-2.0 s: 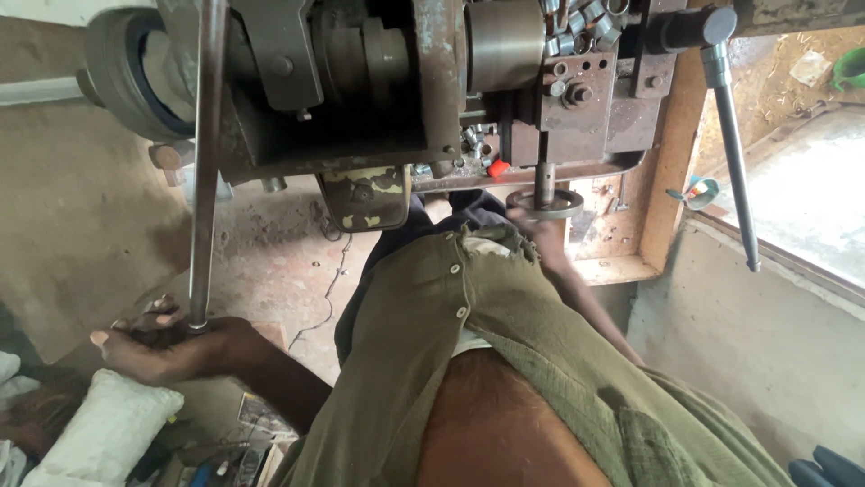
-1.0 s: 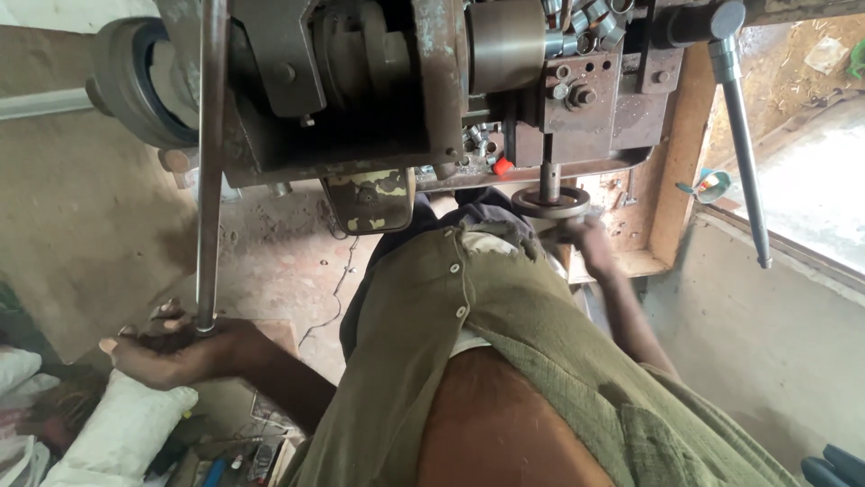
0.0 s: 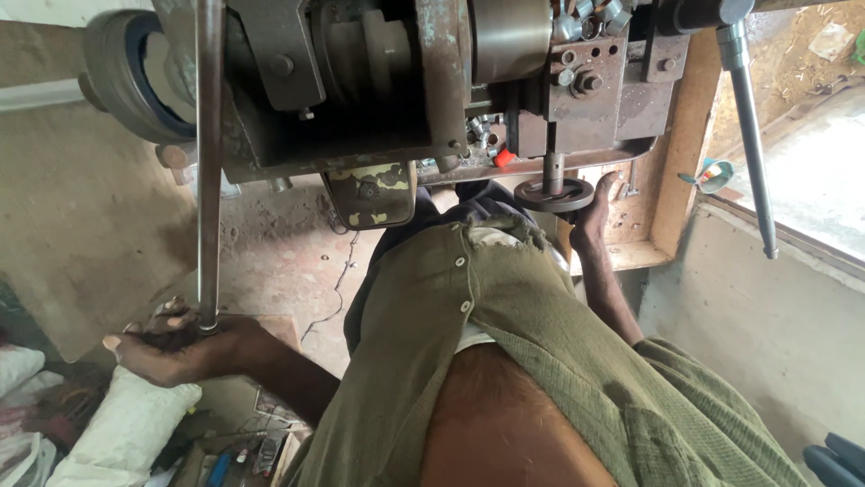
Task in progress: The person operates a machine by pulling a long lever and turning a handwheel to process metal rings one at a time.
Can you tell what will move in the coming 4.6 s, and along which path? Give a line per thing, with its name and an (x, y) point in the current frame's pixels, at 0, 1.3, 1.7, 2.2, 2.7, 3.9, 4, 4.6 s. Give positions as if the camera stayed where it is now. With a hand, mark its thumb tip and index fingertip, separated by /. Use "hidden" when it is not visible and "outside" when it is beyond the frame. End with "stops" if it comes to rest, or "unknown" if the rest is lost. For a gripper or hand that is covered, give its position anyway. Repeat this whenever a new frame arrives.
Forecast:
long steel lever: (210, 162) (210, 163) (214, 165) (210, 168) (209, 167) (238, 162) (246, 159) (213, 157)
left hand: (167, 326)/(123, 347) (168, 321)/(123, 347) (167, 322)/(117, 340) (166, 325)/(118, 344) (167, 325)/(123, 347) (207, 320)/(158, 339) (232, 313)/(179, 342) (162, 329)/(113, 351)
right hand: (619, 179)/(569, 183) (560, 216)/(550, 210) (589, 202)/(567, 206) (621, 182)/(572, 183) (518, 204)/(517, 203) (517, 209)/(512, 199) (517, 206)/(512, 194) (561, 210)/(553, 202)

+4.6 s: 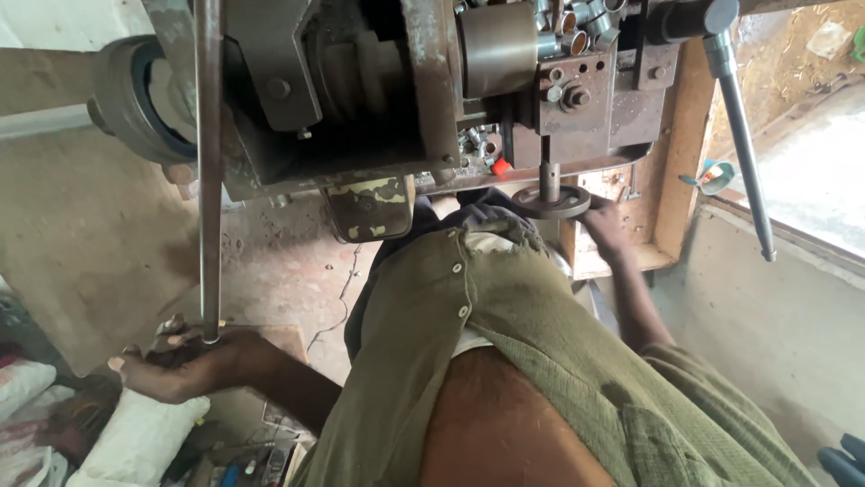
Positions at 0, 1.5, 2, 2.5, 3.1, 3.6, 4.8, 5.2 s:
left hand: (164, 342)/(116, 364) (173, 339)/(130, 360) (185, 325)/(133, 359) (165, 338)/(114, 363) (164, 335)/(119, 357) (170, 341)/(132, 362) stops
right hand: (558, 212)/(550, 204) (557, 201)/(540, 195) (526, 219)/(523, 209) (538, 222)/(530, 209) (612, 184)/(567, 190) (613, 183)/(565, 188) (549, 216)/(526, 222) (533, 215)/(524, 200)

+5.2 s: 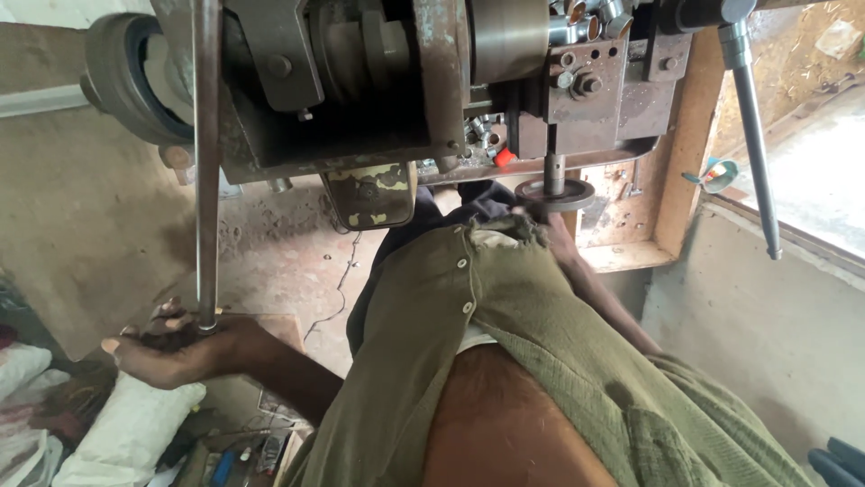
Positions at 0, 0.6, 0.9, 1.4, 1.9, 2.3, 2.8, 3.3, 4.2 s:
left hand: (165, 330)/(115, 351) (168, 328)/(125, 346) (171, 327)/(129, 348) (170, 323)/(125, 345) (166, 323)/(117, 348) (165, 327)/(119, 347) (173, 325)/(129, 347) (174, 325)/(127, 345) (181, 324)/(136, 357)
right hand: (537, 209)/(528, 194) (622, 180)/(573, 189) (620, 183)/(574, 183) (568, 213)/(555, 217) (543, 212)/(533, 202) (534, 209)/(529, 199) (622, 178)/(573, 182) (584, 195)/(557, 196) (544, 217)/(528, 202)

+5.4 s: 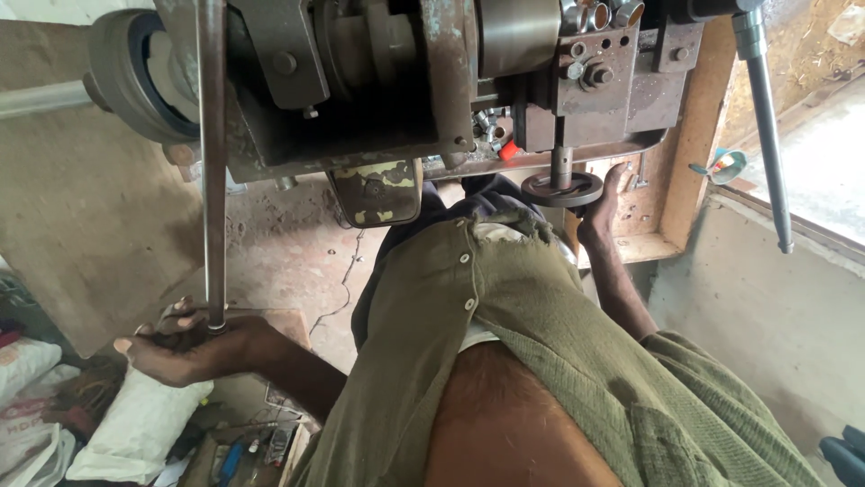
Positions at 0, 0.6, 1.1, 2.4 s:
right hand: (625, 170)/(574, 177) (573, 197)/(563, 197) (547, 208)/(528, 191) (627, 174)/(575, 180)

